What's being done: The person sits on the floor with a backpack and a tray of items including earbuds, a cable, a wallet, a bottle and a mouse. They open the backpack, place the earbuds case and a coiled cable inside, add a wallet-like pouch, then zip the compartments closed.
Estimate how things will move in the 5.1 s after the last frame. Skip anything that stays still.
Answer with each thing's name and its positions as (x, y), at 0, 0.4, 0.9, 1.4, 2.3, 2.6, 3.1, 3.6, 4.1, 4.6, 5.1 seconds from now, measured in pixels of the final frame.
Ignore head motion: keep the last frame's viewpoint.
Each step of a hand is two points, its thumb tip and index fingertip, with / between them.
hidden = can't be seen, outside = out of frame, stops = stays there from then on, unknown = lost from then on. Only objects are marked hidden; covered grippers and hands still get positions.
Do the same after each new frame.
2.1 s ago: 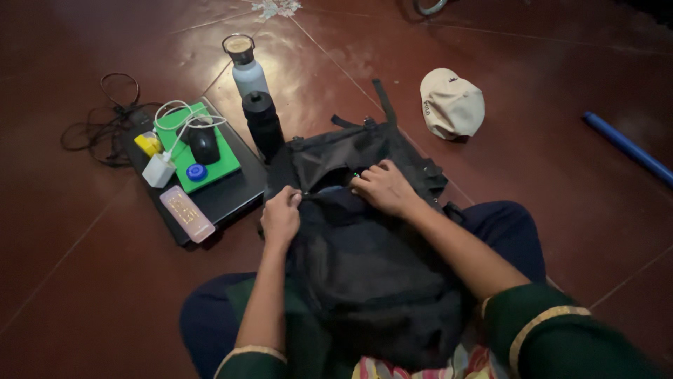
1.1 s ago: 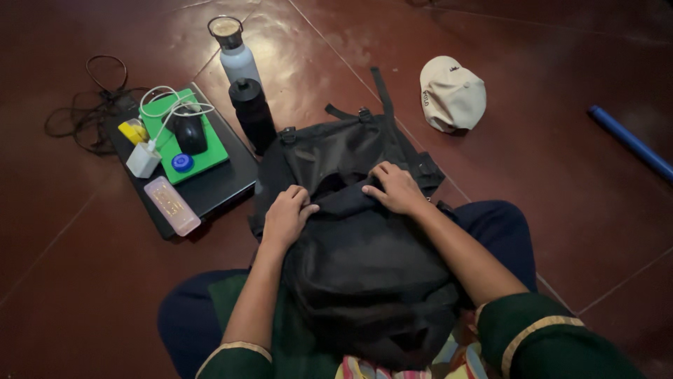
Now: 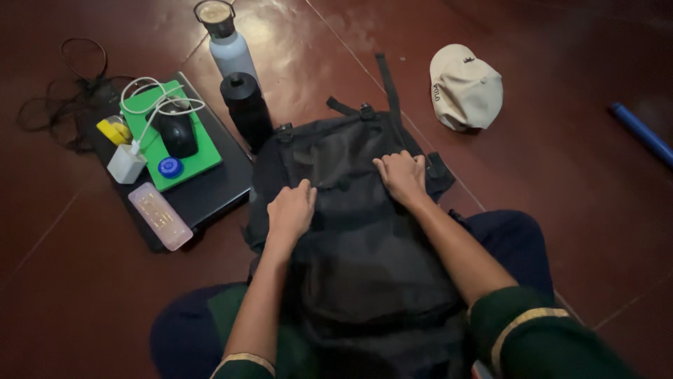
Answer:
black backpack: (360, 232) (356, 227) (358, 226) (362, 225) (359, 216) (352, 211) (356, 204) (351, 202) (350, 201) (351, 200) (355, 217)
left hand: (317, 188)/(308, 189) (346, 205)/(338, 192) (335, 193)/(319, 192) (324, 192)/(315, 180) (301, 171)/(279, 156) (291, 145)/(276, 149) (282, 142)/(275, 139) (283, 144)/(282, 143) (277, 143)/(278, 144) (271, 145)/(262, 144) (296, 211)/(285, 188)
right hand: (376, 162)/(386, 170) (352, 181)/(368, 180) (348, 193)/(360, 185) (374, 177)/(381, 168) (381, 143)/(389, 136) (380, 125)/(391, 129) (395, 121)/(397, 125) (385, 114)/(382, 111) (388, 103)/(387, 99) (386, 113)/(389, 113) (388, 175)/(390, 159)

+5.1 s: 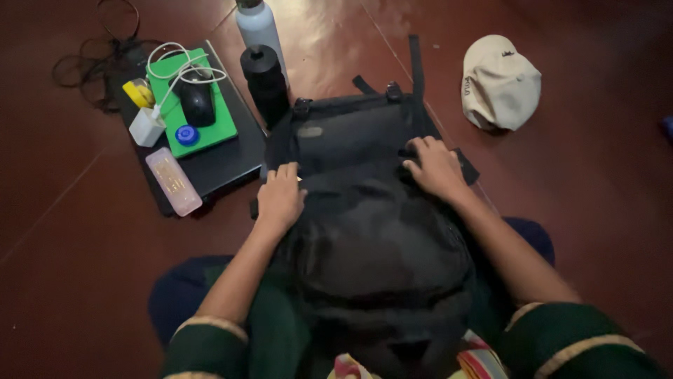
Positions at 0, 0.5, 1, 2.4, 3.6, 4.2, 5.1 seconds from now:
black backpack: (366, 205) (367, 219) (376, 232) (369, 226) (371, 220) stops
left hand: (307, 192)/(298, 167) (346, 307)/(349, 272) (342, 317)/(348, 296) (343, 313)/(347, 285) (457, 265)/(453, 220) (465, 247)/(444, 249) (449, 249)/(439, 251)
right hand: (406, 165)/(410, 148) (410, 252)/(411, 233) (396, 296)/(397, 273) (407, 280)/(409, 264) (470, 253)/(454, 221) (472, 238)/(465, 225) (446, 244)/(438, 227)

